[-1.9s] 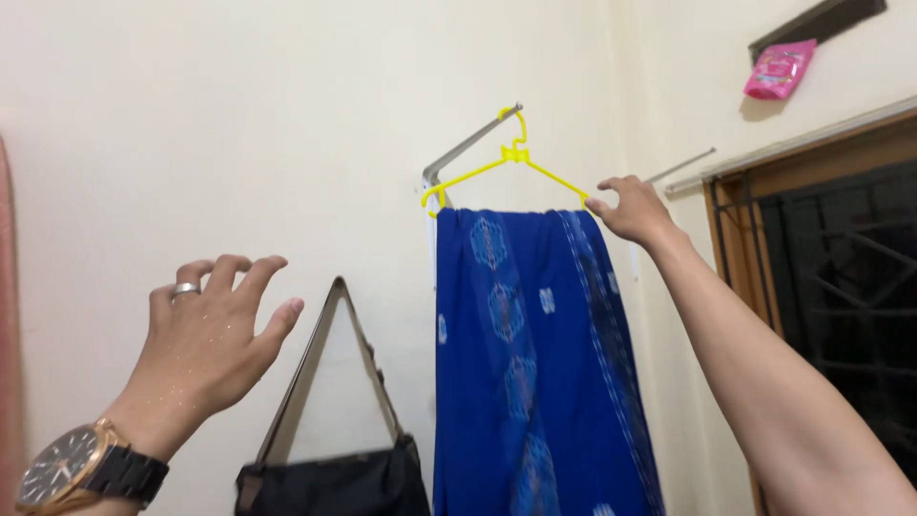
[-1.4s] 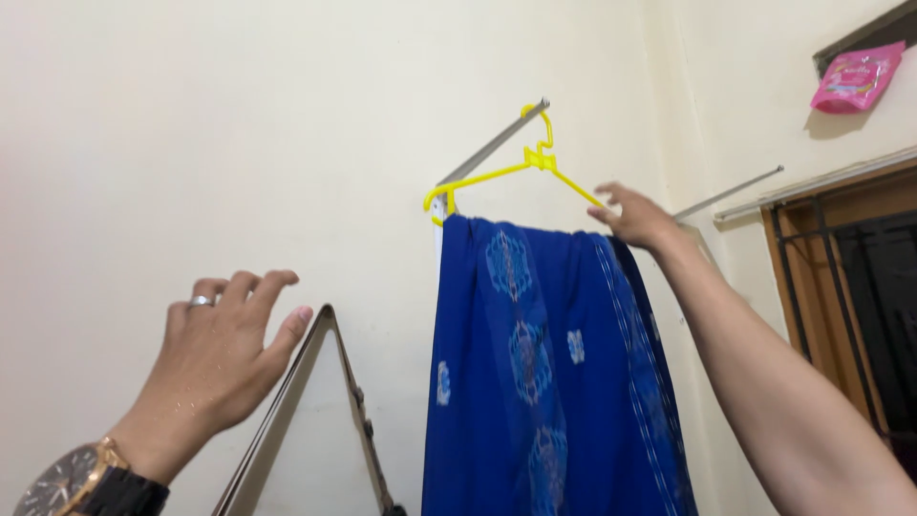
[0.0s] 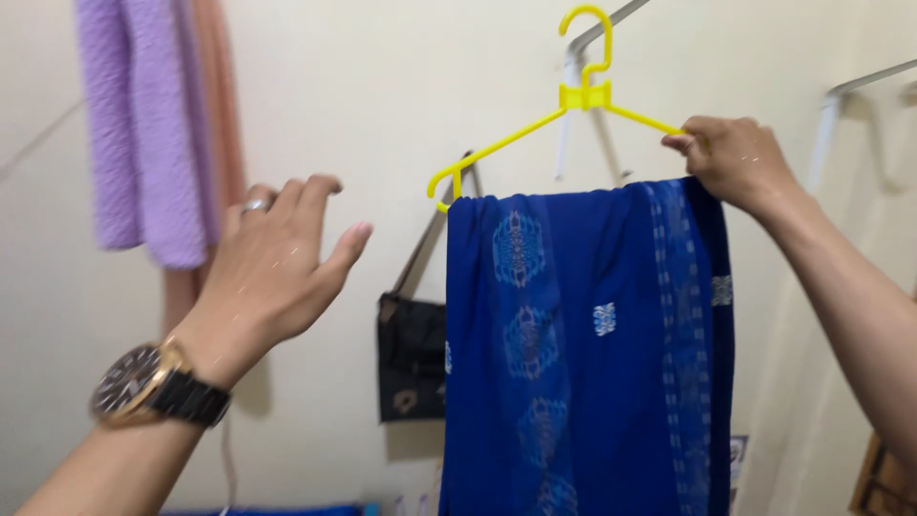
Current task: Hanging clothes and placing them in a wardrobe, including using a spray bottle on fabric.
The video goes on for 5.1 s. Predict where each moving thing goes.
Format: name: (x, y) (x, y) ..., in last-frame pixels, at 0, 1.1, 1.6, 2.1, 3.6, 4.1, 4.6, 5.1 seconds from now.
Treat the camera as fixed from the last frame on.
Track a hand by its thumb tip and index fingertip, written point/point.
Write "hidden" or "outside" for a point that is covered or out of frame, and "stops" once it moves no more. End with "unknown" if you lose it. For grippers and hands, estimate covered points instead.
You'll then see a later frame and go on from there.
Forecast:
yellow plastic hanger: (585, 99) (260, 341) (141, 446) outside (224, 477) (221, 473) (219, 472) (223, 458)
blue patterned sarong: (587, 351) outside outside outside outside outside outside outside
small spray bottle with purple nozzle: hidden (434, 496) (434, 496) outside outside (141, 510) (181, 483) (203, 445)
right hand: (673, 142)/(683, 153) (347, 379)/(349, 372) (452, 510)/outside outside (259, 476)/(274, 461) (238, 465)/(258, 449) (275, 453)/(292, 442) (255, 433)/(274, 424)

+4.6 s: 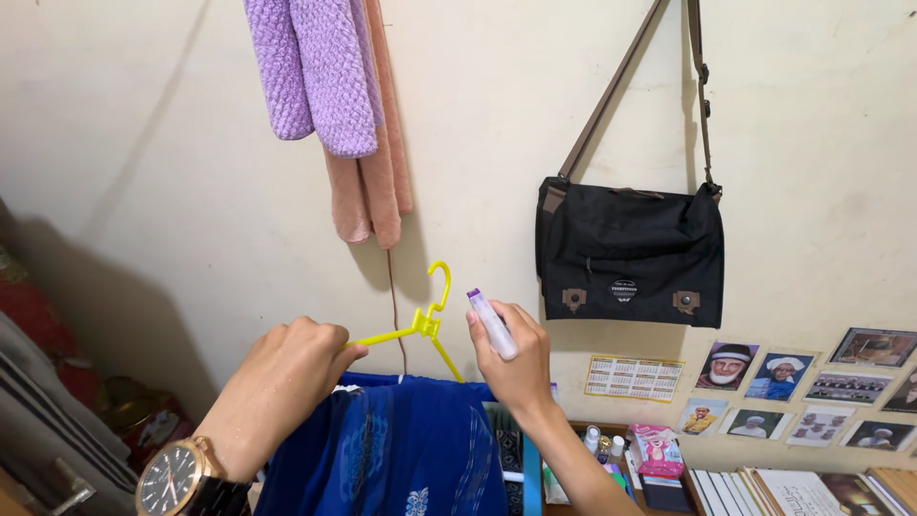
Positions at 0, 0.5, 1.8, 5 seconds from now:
yellow plastic hanger: (426, 327) (422, 316) (434, 303) hidden
blue patterned sarong: (394, 451) (402, 439) (402, 434) hidden
small spray bottle with purple nozzle: (493, 325) (484, 287) (484, 310) (605, 424)
left hand: (365, 350)/(330, 363) (359, 354)/(364, 355) (367, 338)/(369, 344) unknown
right hand: (470, 315)/(482, 308) (456, 296)/(468, 290) (476, 306)/(488, 299) (599, 422)/(597, 398)

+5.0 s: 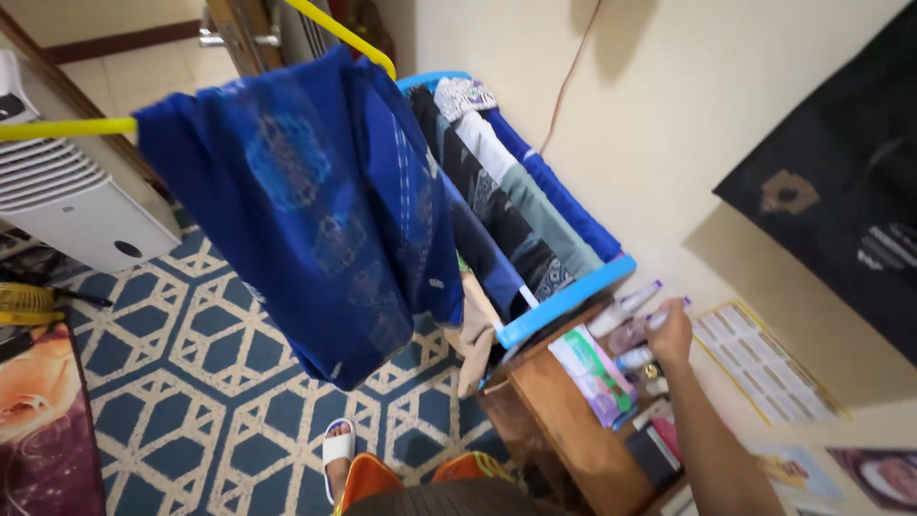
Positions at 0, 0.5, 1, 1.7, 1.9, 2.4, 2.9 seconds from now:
blue patterned sarong: hidden hidden (184, 205) (167, 172) (196, 140) (223, 100) (147, 224)
right hand: (646, 324)/(668, 308) (634, 330)/(657, 315) (644, 346)/(675, 309) (338, 19)/(352, 15) outside/(381, 16) outside (762, 396)/(695, 399)

